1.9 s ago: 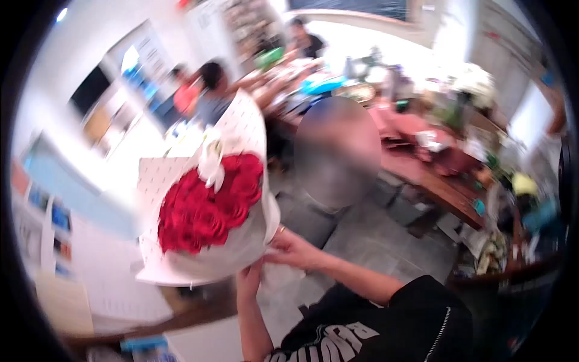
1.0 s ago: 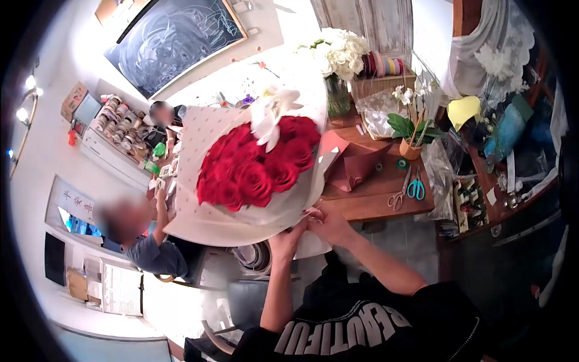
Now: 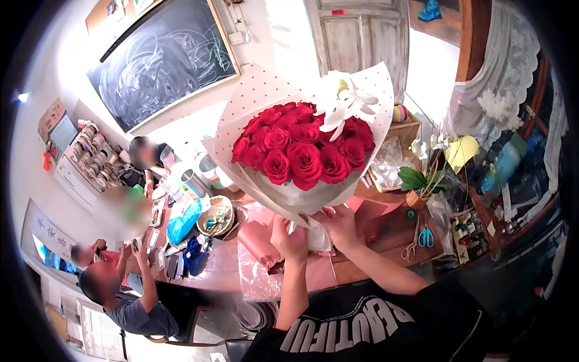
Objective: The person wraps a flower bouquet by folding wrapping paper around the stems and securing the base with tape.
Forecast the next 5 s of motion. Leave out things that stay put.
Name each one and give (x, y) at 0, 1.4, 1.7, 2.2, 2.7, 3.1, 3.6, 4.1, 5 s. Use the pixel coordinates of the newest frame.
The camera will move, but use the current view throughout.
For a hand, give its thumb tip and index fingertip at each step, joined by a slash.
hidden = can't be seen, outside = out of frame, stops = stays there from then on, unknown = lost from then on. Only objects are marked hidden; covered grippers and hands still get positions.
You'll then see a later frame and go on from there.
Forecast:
red rose bouquet: (304, 148) (307, 184) (315, 167) (357, 151) (383, 164) (340, 239) (304, 255) (314, 247) (337, 227)
white dotted wrapping sheet: (285, 205) (259, 247) (260, 221) (247, 158) (207, 209) (216, 275) (190, 303) (355, 212) (386, 185)
left hand: (302, 216)/(292, 213) (301, 242)/(297, 234) (302, 231)/(297, 220) (281, 207)/(278, 200) (229, 237)/(230, 236) (239, 293)/(237, 295) (227, 314)/(223, 314) (362, 246)/(361, 249) (350, 226)/(341, 220)
right hand: (315, 215)/(316, 199) (330, 242)/(328, 217) (325, 238)/(321, 222) (333, 226)/(330, 206) (374, 218)/(375, 200) (343, 258)/(341, 248) (316, 265)/(311, 258) (368, 253)/(362, 245) (403, 203)/(399, 201)

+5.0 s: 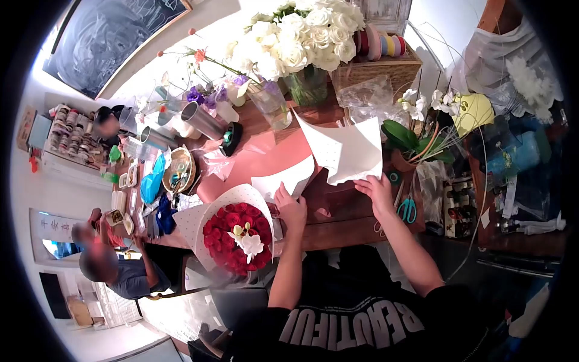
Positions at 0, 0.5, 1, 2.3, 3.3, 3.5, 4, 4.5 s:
red rose bouquet: (235, 235) (235, 235) (235, 235) (238, 211) (268, 234) (275, 229) (295, 230) (295, 236)
white dotted wrapping sheet: (346, 151) (345, 146) (326, 157) hidden (333, 137) stops
white dotted wrapping sheet: (288, 178) (302, 193) (193, 281) (262, 224) (277, 237) (274, 242) (288, 246) (286, 249)
left hand: (296, 193)/(285, 185) (319, 222)/(311, 217) (188, 356)/(183, 339) (236, 267)/(237, 257) (264, 267)/(268, 261) (266, 269)/(259, 265) (282, 264)/(276, 263) (293, 267)/(290, 265)
right hand: (369, 176)/(366, 169) (366, 168)/(363, 162) (350, 184)/(352, 180) (292, 238)/(290, 232) (289, 267)/(294, 250) (297, 264)/(302, 250) (314, 263)/(317, 251) (318, 265)/(319, 257)

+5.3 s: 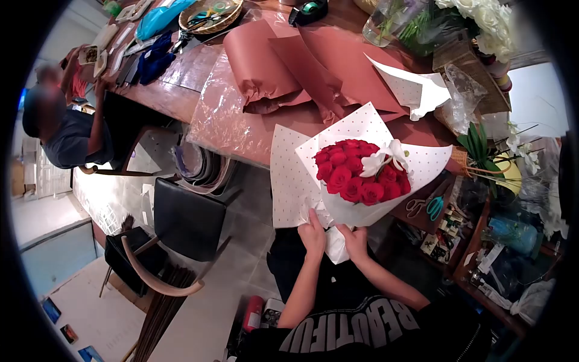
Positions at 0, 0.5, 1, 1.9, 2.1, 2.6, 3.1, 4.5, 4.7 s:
red rose bouquet: (362, 174) (360, 173) (357, 169) (354, 173) (341, 169) (376, 110) (407, 57) (386, 64) (382, 71)
white dotted wrapping sheet: (292, 178) (326, 204) (328, 201) (317, 206) (302, 206) (328, 156) (346, 133) (338, 137) (330, 146)
left hand: (313, 211)/(310, 211) (332, 238)/(325, 216) (346, 235)/(346, 223) (340, 252)/(343, 235) (330, 242)/(334, 228) (349, 220)/(356, 205) (366, 216)/(361, 163) (362, 197)/(362, 177) (348, 198)/(349, 181)
right hand: (338, 225)/(341, 217) (339, 223)/(340, 215) (344, 226)/(339, 219) (340, 227)/(340, 211) (334, 228)/(333, 216) (352, 203)/(349, 185) (379, 185)/(377, 158) (399, 229)/(396, 209) (384, 240)/(371, 238)

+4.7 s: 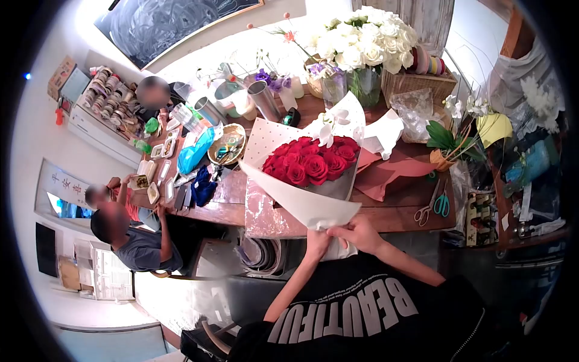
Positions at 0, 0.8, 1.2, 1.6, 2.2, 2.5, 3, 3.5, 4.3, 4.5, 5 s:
red rose bouquet: (312, 162) (322, 166) (316, 173) (318, 164) (326, 162) (324, 162) (334, 163) (316, 172) (322, 166) (321, 164) (317, 169)
white dotted wrapping sheet: (306, 203) (314, 219) (312, 223) (312, 204) (315, 207) (316, 210) (320, 213) (309, 223) (317, 210) (317, 205) (312, 214)
left hand: (335, 224)/(333, 216) (335, 227)/(337, 226) (334, 228)/(332, 218) (343, 234)/(340, 217) (324, 224)/(318, 211) (324, 220)/(319, 211) (327, 224)/(321, 215) (329, 220)/(327, 208) (340, 224)/(340, 211) (341, 220)/(341, 210) (338, 212)/(339, 204)
right hand: (334, 226)/(333, 229) (331, 237)/(326, 238) (335, 235)/(340, 206) (333, 225)/(335, 204) (334, 222)/(336, 201) (336, 223)/(339, 199) (343, 221)/(345, 200) (340, 226)/(340, 197) (342, 221)/(339, 203) (344, 224)/(338, 204) (340, 220)/(337, 199)

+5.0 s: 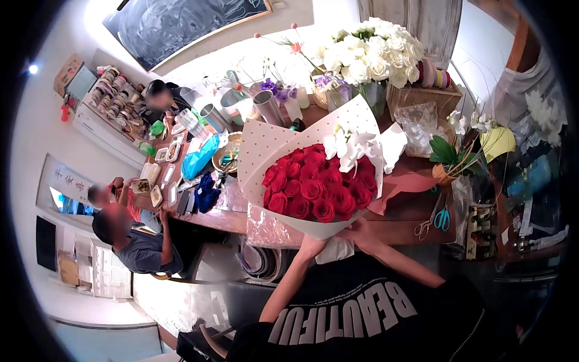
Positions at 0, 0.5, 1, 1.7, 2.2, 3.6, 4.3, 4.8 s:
red rose bouquet: (318, 185) (330, 182) (333, 158) (339, 153) (335, 157) (302, 114) (304, 108) (290, 134)
white dotted wrapping sheet: (312, 228) (283, 239) (286, 215) (289, 216) (282, 213) (293, 156) (297, 150) (279, 180)
left hand: (338, 228)/(339, 220) (327, 219)/(322, 200) (341, 195)/(333, 173) (337, 195)/(331, 171) (346, 193)/(339, 172) (333, 176)/(326, 165) (328, 167)/(321, 160) (336, 201)/(337, 189)

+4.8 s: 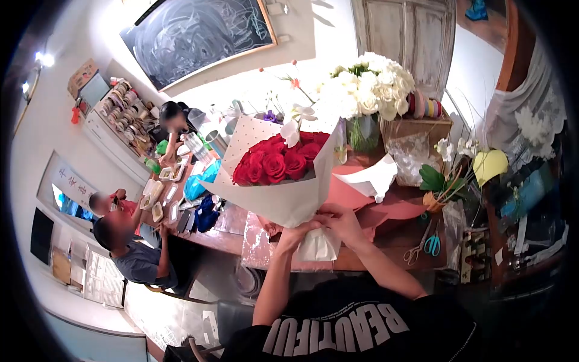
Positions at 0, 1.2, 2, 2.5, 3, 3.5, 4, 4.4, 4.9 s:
red rose bouquet: (282, 163) (288, 184) (293, 181) (293, 153) (289, 149) (293, 146) (291, 165) (294, 194) (291, 106)
white dotted wrapping sheet: (271, 203) (281, 227) (283, 219) (280, 192) (282, 189) (288, 192) (282, 203) (285, 237) (282, 158)
left hand: (320, 223)/(322, 212) (322, 239)/(319, 227) (311, 233)/(311, 227) (311, 212)/(312, 204) (310, 213)/(307, 201) (307, 207)/(306, 198) (319, 229)/(319, 220) (309, 243)/(309, 235) (302, 172)/(301, 164)
right hand: (319, 219)/(317, 210) (323, 233)/(324, 229) (315, 227)/(315, 222) (332, 196)/(334, 185) (329, 201)/(324, 203) (318, 206)/(317, 199) (323, 226)/(321, 220) (318, 233)/(322, 220) (312, 166)/(305, 154)

